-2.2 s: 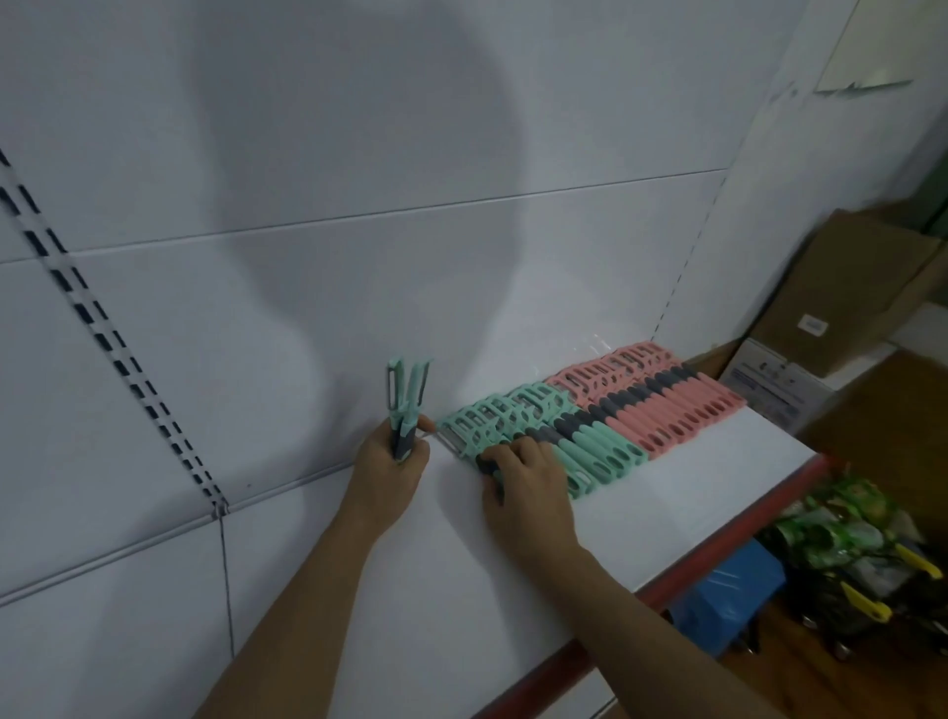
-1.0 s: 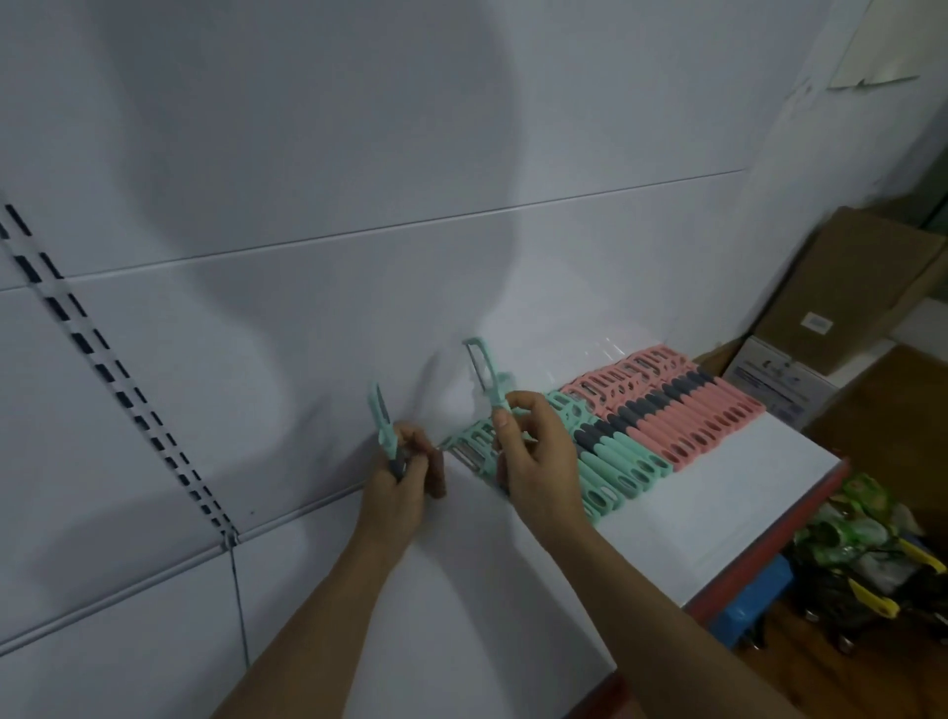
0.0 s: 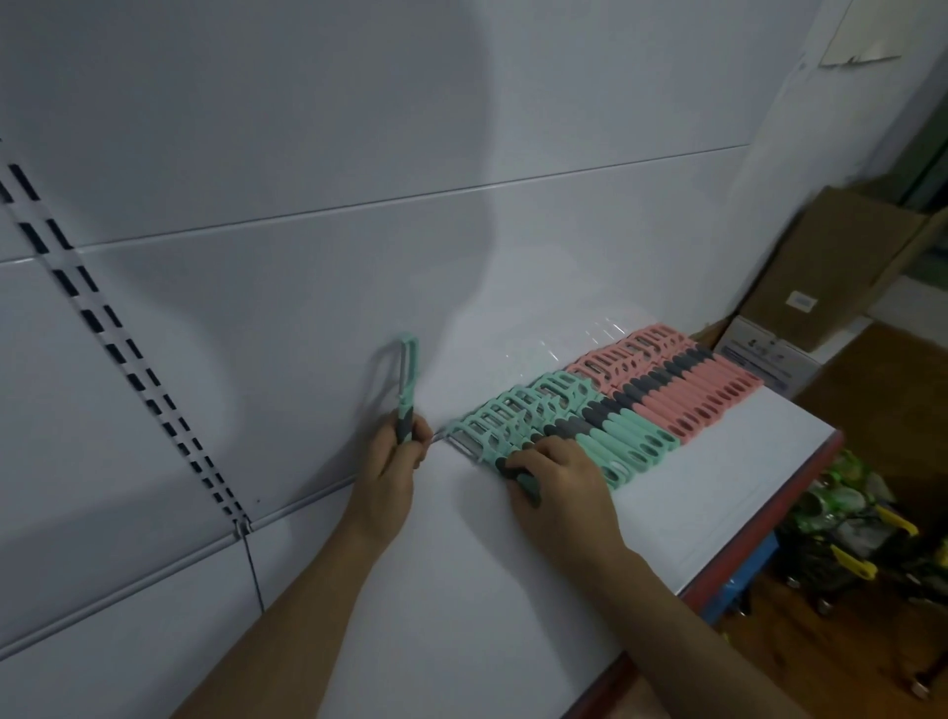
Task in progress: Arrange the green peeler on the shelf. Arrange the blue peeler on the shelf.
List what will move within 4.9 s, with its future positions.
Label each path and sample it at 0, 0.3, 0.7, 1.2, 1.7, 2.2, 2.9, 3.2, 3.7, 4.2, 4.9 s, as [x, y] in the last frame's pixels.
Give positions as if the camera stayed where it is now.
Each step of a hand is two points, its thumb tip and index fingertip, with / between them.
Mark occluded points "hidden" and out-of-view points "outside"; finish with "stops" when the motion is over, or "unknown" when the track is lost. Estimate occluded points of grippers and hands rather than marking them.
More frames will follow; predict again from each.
green peeler: [406, 411] [426, 412] [436, 415] [513, 409] [496, 468] [490, 478] hidden hidden hidden hidden hidden
left hand: [421, 449]/[428, 450] [427, 447]/[445, 448] [434, 441]/[453, 442] [433, 443]/[439, 433] [426, 486]/[424, 468] [420, 489]/[418, 472] [250, 611]/[235, 574] outside unknown
right hand: [520, 484]/[510, 467] [521, 479]/[519, 472] [515, 474]/[519, 465] [508, 420]/[504, 417] [513, 486]/[506, 477] [505, 490]/[498, 484] [436, 512]/[421, 479] [144, 690]/[111, 615] unknown

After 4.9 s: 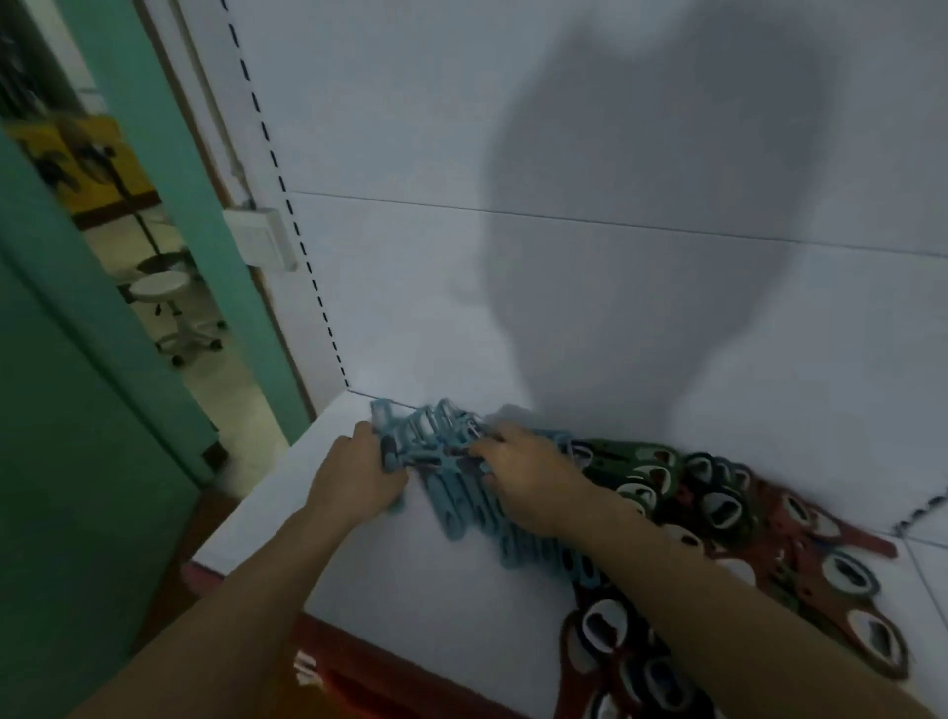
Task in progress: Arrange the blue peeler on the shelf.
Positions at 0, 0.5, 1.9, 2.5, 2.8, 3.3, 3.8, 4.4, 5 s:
bunch of blue peelers: [489, 482] [515, 482] [539, 426] [738, 407] outside hidden hidden outside outside
bunch of blue peelers: [422, 460] [445, 467] [464, 427] [573, 361] [907, 410] outside hidden hidden hidden
left hand: [401, 468]/[374, 438] [432, 456]/[428, 453] [501, 435]/[503, 403] [585, 400]/[571, 391] [924, 476]/[911, 459] outside unknown
right hand: [493, 478]/[479, 456] [515, 470]/[555, 478] [508, 430]/[515, 397] [676, 427]/[704, 381] outside unknown

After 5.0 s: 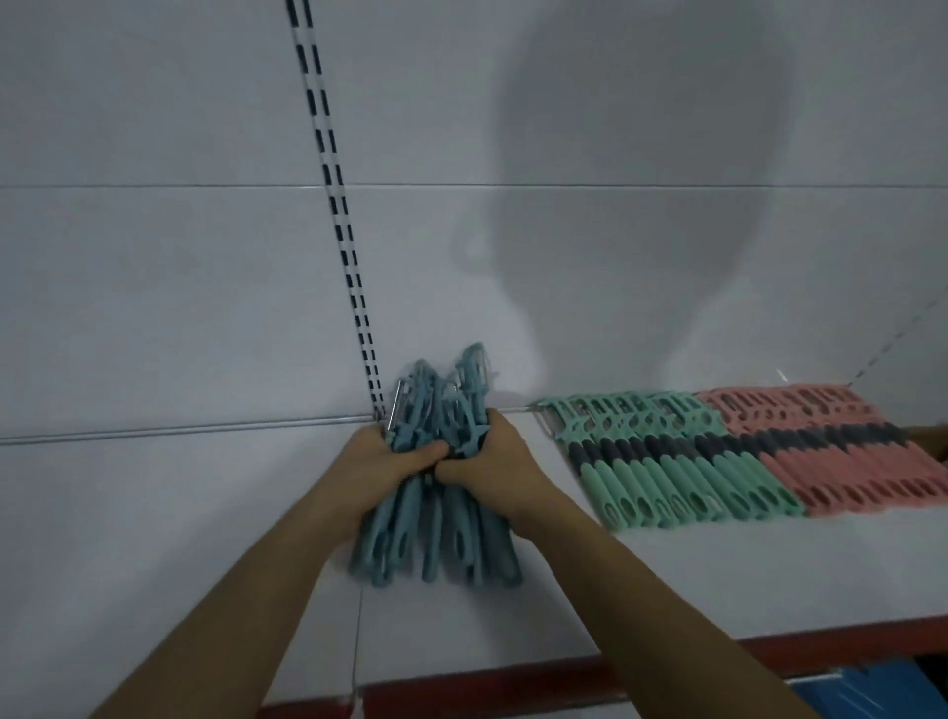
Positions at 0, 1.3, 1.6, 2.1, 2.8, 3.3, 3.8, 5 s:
bunch of blue peelers: [467, 452] [465, 389] [472, 378] [505, 378] [467, 378] [473, 379] [467, 386] [441, 392]
bunch of blue peelers: [406, 467] [271, 495] stops
blue peeler: hidden hidden hidden [564, 365] [559, 438] [553, 453] hidden hidden
blue peeler: hidden hidden hidden hidden hidden hidden [516, 393] [536, 457]
left hand: [450, 447]/[449, 436] [497, 426]/[498, 405] [500, 411]/[501, 398] [537, 420]/[536, 396] [493, 406]/[490, 410] [497, 409]/[478, 422] [510, 420]/[510, 408] [473, 419]/[475, 407]
right hand: [434, 473]/[443, 428] [466, 398]/[466, 366] [487, 387]/[498, 377] [546, 364]/[535, 360] [550, 449]/[559, 435] [552, 462]/[547, 456] [520, 382]/[504, 381] [533, 455]/[539, 455]

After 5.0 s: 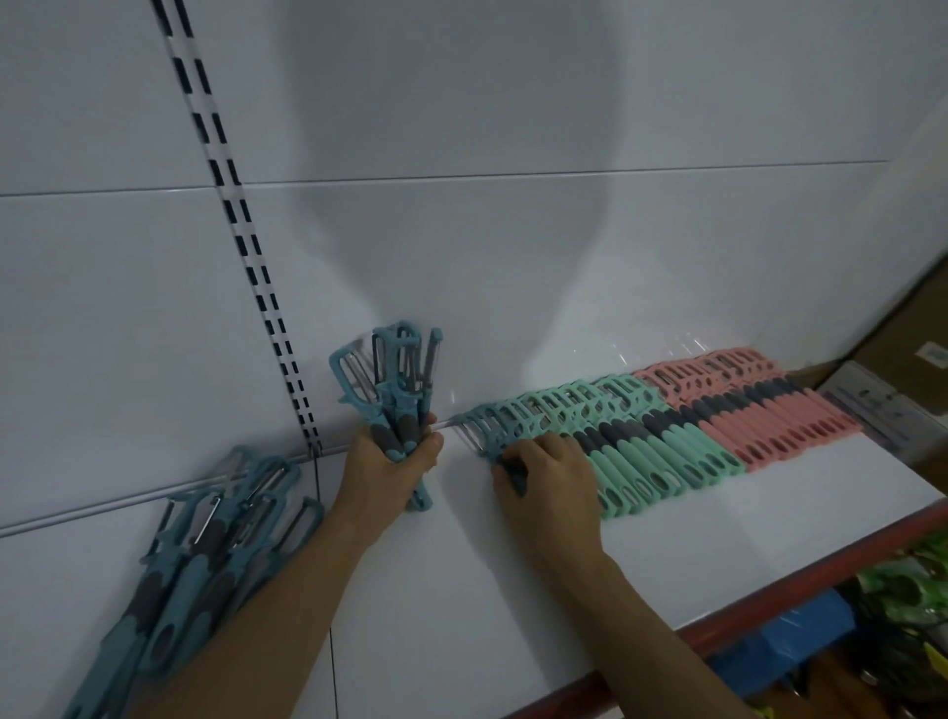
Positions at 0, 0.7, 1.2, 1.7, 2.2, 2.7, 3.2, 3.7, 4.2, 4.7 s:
bunch of blue peelers: [394, 412] [381, 408] [381, 407] [391, 409] [384, 409] [358, 406] [356, 410] [371, 412] [377, 412] [374, 427]
blue peeler: hidden [505, 407] [490, 463] hidden hidden hidden hidden hidden hidden hidden
blue peeler: hidden hidden hidden hidden [494, 399] [497, 419] [471, 469] [470, 473] [472, 475] hidden
left hand: [433, 436]/[436, 423] [431, 421]/[424, 425] [420, 431]/[421, 421] [428, 446]/[432, 423] [418, 427]/[426, 411] [392, 414]/[402, 409] [391, 420]/[396, 426] [399, 421]/[391, 453] [406, 422]/[395, 458] [407, 452]/[425, 434]
right hand: [503, 464]/[509, 462] [498, 422]/[500, 394] [490, 475]/[494, 467] [486, 466]/[489, 448] [480, 400]/[462, 408] [487, 425]/[491, 404] [487, 485]/[475, 471] [472, 491]/[468, 477] [478, 487]/[477, 482] [449, 424]/[428, 419]

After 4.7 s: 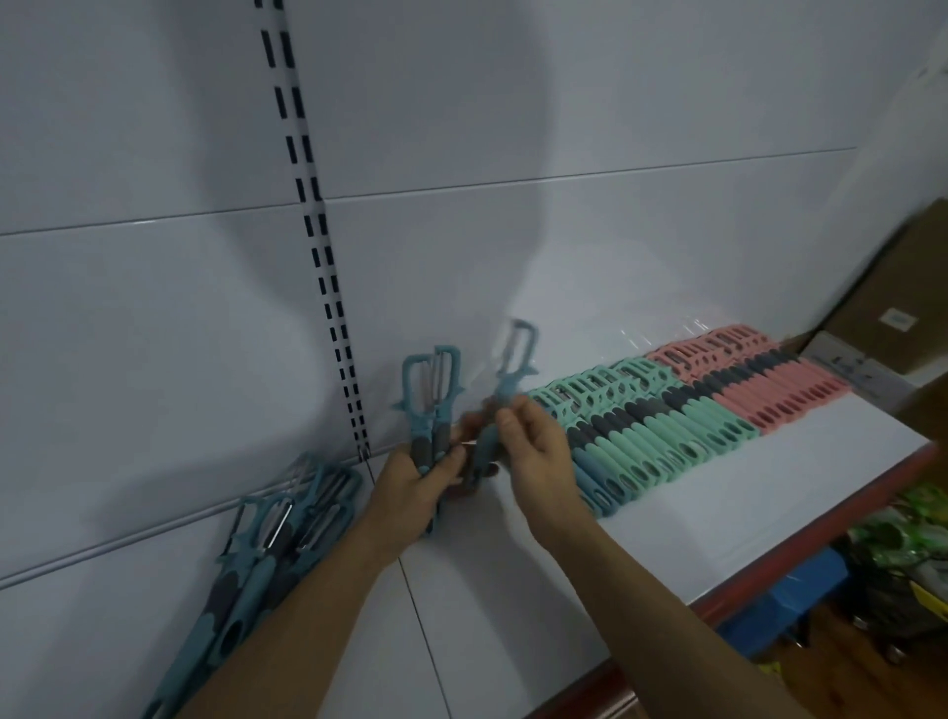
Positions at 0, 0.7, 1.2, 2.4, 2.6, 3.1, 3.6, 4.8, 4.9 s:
bunch of blue peelers: [431, 422] [406, 415] [400, 417] hidden hidden hidden hidden hidden hidden
bunch of blue peelers: [264, 560] [264, 560] [264, 560] [264, 560] [264, 560] [264, 560] [264, 560] [331, 506] [349, 500]
blue peeler: [502, 400] [514, 462] [505, 469] hidden hidden hidden hidden hidden hidden
blue peeler: hidden hidden hidden [491, 437] [487, 461] [487, 472] hidden hidden hidden
blue peeler: hidden hidden hidden [385, 428] [387, 424] [399, 424] [490, 404] [474, 473] [470, 472]
left hand: [464, 443]/[481, 425] [427, 448]/[442, 440] [426, 457]/[440, 447] [407, 445]/[414, 426] [408, 447]/[420, 434] [411, 451]/[426, 443] [426, 479]/[440, 453] [314, 584]/[300, 515] [328, 574]/[315, 520]
right hand: [500, 414]/[481, 411] [525, 479]/[517, 462] [513, 479]/[510, 470] [503, 460]/[500, 440] [503, 478]/[496, 460] [489, 474]/[489, 472] [493, 407]/[472, 414] [493, 477]/[483, 479] [486, 480]/[480, 480]

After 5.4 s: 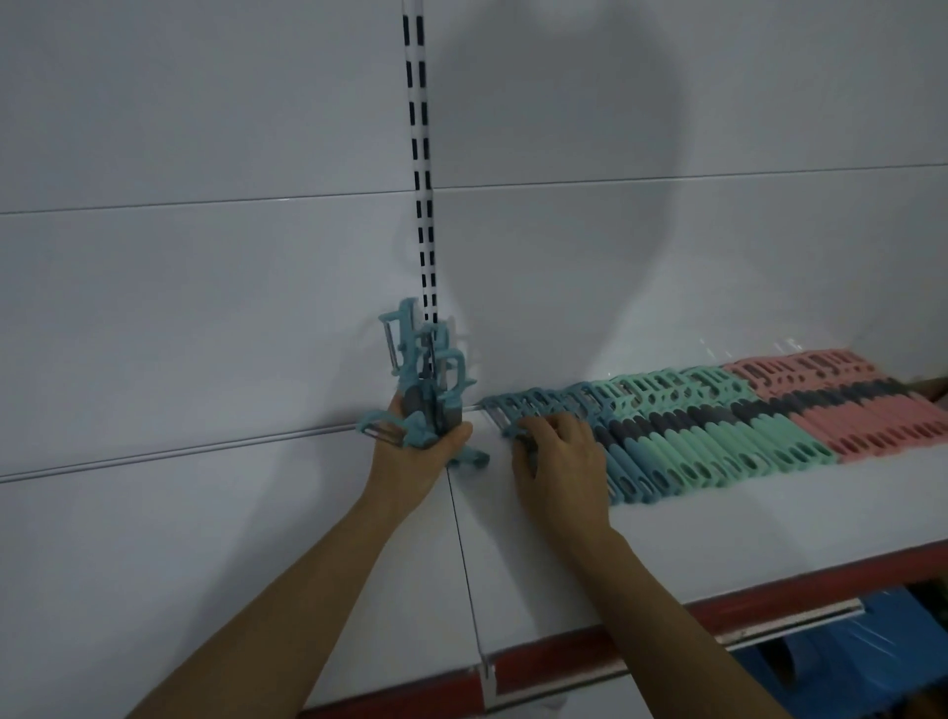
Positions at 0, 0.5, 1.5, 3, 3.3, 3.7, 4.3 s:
bunch of blue peelers: [427, 400] [460, 404] [373, 380] [362, 368] [358, 371] stops
blue peeler: hidden [502, 406] [518, 428] hidden hidden hidden hidden
blue peeler: hidden hidden hidden [506, 422] [493, 446] [497, 450] hidden
left hand: [465, 430]/[443, 401] [495, 451]/[478, 393] [429, 423]/[416, 423] [416, 413]/[422, 401] [419, 420]/[424, 399] [415, 417]/[417, 394] [421, 407]/[425, 401]
right hand: [526, 444]/[524, 430] [481, 416]/[477, 414] [515, 441]/[518, 418] [498, 435]/[510, 411] [491, 449]/[498, 434] [497, 455]/[497, 441] [466, 396]/[465, 387]

